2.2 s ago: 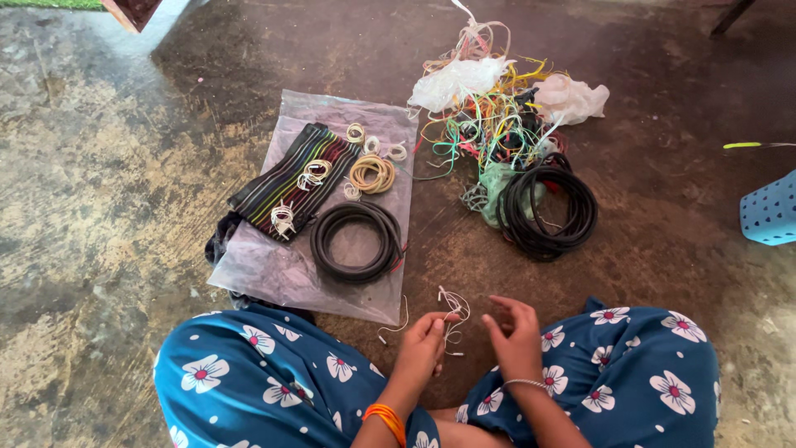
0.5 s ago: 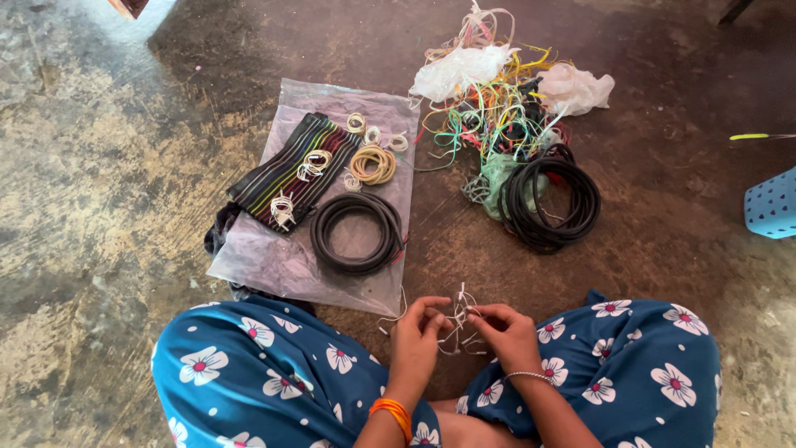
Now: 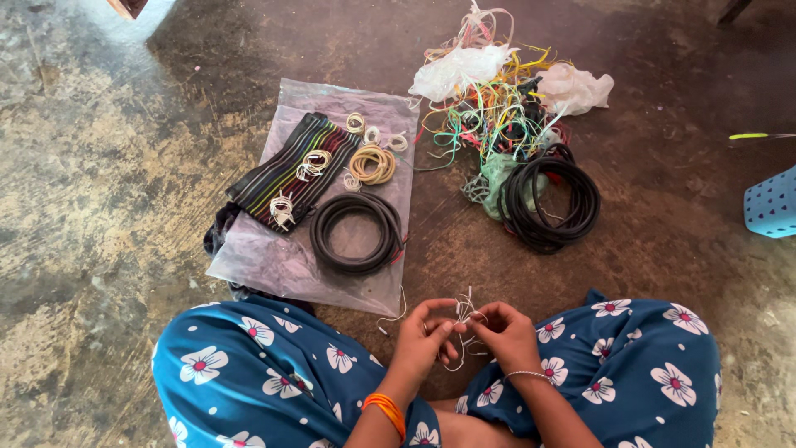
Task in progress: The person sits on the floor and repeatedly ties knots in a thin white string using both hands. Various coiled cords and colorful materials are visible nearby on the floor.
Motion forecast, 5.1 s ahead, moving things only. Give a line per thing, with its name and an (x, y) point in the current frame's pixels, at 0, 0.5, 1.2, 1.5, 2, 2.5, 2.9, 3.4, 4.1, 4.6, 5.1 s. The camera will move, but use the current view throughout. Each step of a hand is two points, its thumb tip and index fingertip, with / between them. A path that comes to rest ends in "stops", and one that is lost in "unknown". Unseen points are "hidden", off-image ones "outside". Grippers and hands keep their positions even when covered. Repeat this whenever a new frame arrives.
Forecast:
long knotted white string: (464, 321) (458, 321) (457, 317) (456, 320) (452, 317) (455, 325) (454, 320) (470, 318) (479, 310) (476, 304) (496, 310)
left hand: (449, 325)/(451, 304) (437, 336)/(446, 317) (455, 329)/(441, 306) (458, 326)/(452, 324) (434, 303)/(435, 304) (396, 298)/(400, 299) (423, 300)/(430, 300) (417, 297)/(425, 301) (387, 295)/(390, 294) (443, 316)/(418, 275) (480, 352)/(473, 313)
right hand: (472, 322)/(475, 318) (467, 326)/(465, 316) (470, 323)/(465, 311) (467, 325)/(464, 310) (471, 315)/(469, 308) (528, 300)/(522, 289) (473, 316)/(482, 293) (505, 298)/(509, 295) (508, 295)/(518, 291) (516, 292)/(507, 297) (524, 289)/(515, 296)

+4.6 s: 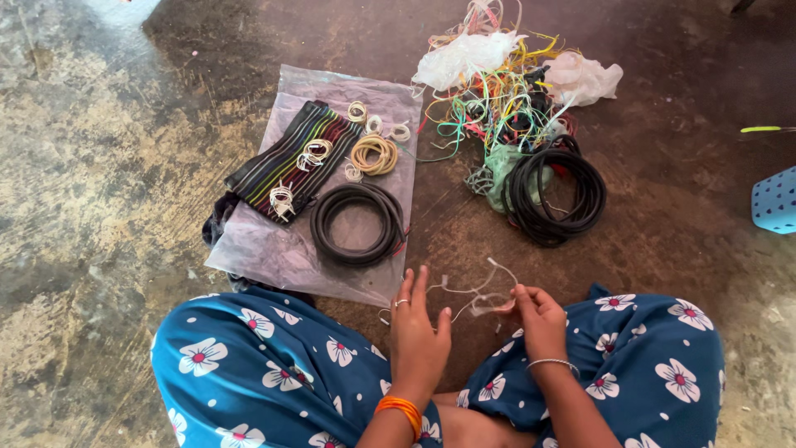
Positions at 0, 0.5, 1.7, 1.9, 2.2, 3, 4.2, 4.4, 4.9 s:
long knotted white string: (480, 299) (500, 305) (471, 290) (469, 290) (465, 302) (475, 296) (475, 279) stops
left hand: (447, 310)/(422, 269) (484, 347)/(477, 308) (427, 297)/(437, 297) (422, 296)/(430, 295) (439, 311)/(439, 307) (417, 292)/(430, 296) (424, 297)/(411, 278) stops
right hand: (521, 287)/(511, 291) (529, 284)/(519, 290) (557, 285)/(534, 281) (554, 287)/(541, 280) (494, 300)/(500, 279) (554, 285)/(540, 280) (560, 284)/(563, 265) (553, 282)/(552, 265) (558, 285)/(561, 262)

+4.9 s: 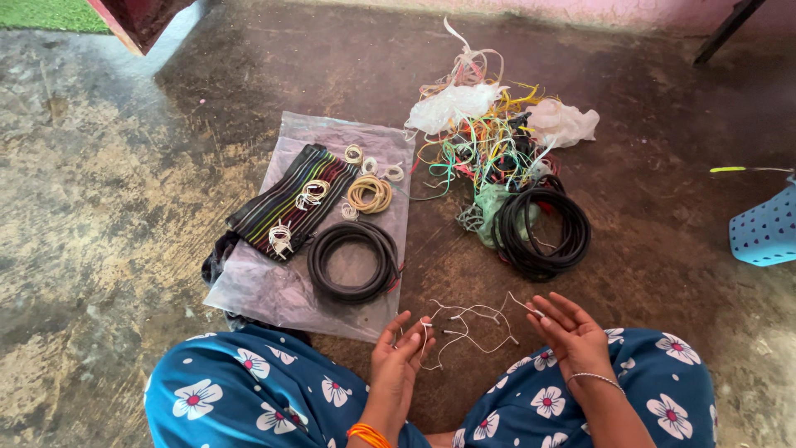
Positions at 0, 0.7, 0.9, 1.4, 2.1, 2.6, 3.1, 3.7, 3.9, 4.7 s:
long knotted white string: (469, 320) (466, 321) (467, 320) (471, 318) (490, 318) (493, 331) (492, 330) (491, 332) (491, 334) (500, 340)
left hand: (416, 335)/(409, 315) (422, 335)/(417, 314) (423, 341)/(417, 316) (457, 373)/(461, 355) (453, 353)/(440, 310) (457, 356)/(467, 353) (452, 351)/(453, 349) (426, 349)/(421, 331) (440, 358)/(439, 342) (446, 358)/(444, 341)
right hand: (547, 319)/(549, 296) (545, 314)/(553, 290) (516, 328)/(520, 308) (507, 339)/(513, 329) (575, 313)/(575, 308) (567, 308)/(571, 301) (590, 306)/(574, 306) (598, 308)/(573, 305) (598, 309)/(569, 306) (579, 307)/(555, 305)

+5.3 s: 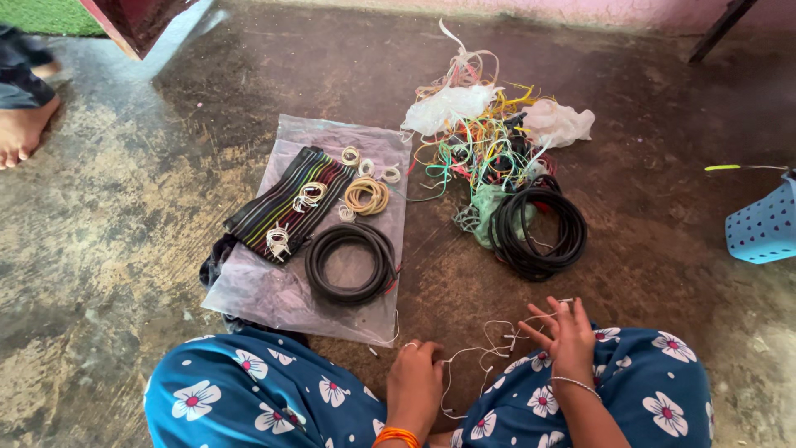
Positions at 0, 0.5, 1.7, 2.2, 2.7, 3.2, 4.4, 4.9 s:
long knotted white string: (495, 345) (494, 342) (497, 335) stops
short white string: (392, 341) (392, 341) (419, 330) (429, 341) (416, 355) (431, 338) (445, 351) (442, 372)
left hand: (441, 364)/(439, 353) (442, 358)/(440, 356) (425, 352)/(427, 347) (422, 351)/(426, 336) (436, 355)/(437, 347) (423, 342)/(429, 337) (442, 354)/(439, 353) (451, 358)/(453, 352)
right hand: (565, 305)/(577, 298) (514, 322)/(522, 297) (457, 367)/(449, 347) (459, 369)/(450, 361) (462, 354)/(459, 331) (468, 348)/(462, 341) (459, 355)/(456, 350) (461, 356)/(455, 344)

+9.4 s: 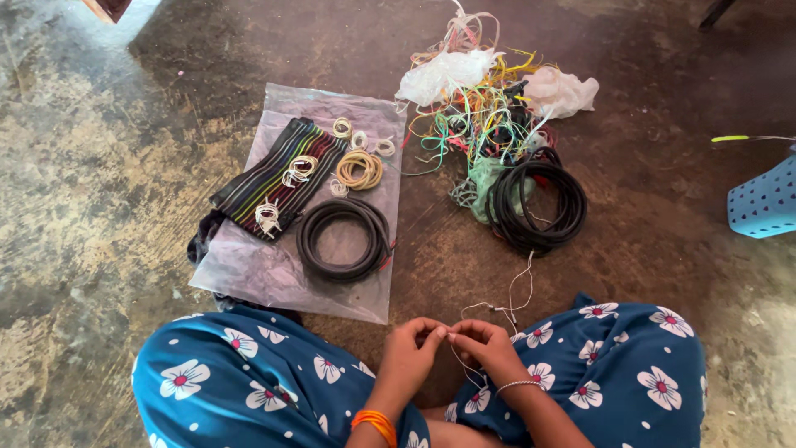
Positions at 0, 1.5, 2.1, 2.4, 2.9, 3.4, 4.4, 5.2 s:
left hand: (440, 330)/(442, 332) (444, 352)/(438, 348) (442, 352)/(445, 349) (448, 349)/(447, 344) (446, 342)/(443, 339) (437, 338)/(436, 333) (452, 336)/(450, 339) (453, 342)/(453, 340)
right hand: (453, 337)/(450, 335) (453, 342)/(445, 345) (456, 347)/(452, 346) (454, 350)/(452, 354) (458, 347)/(450, 345) (455, 343)/(447, 346) (458, 340)/(457, 336) (457, 345)/(454, 330)

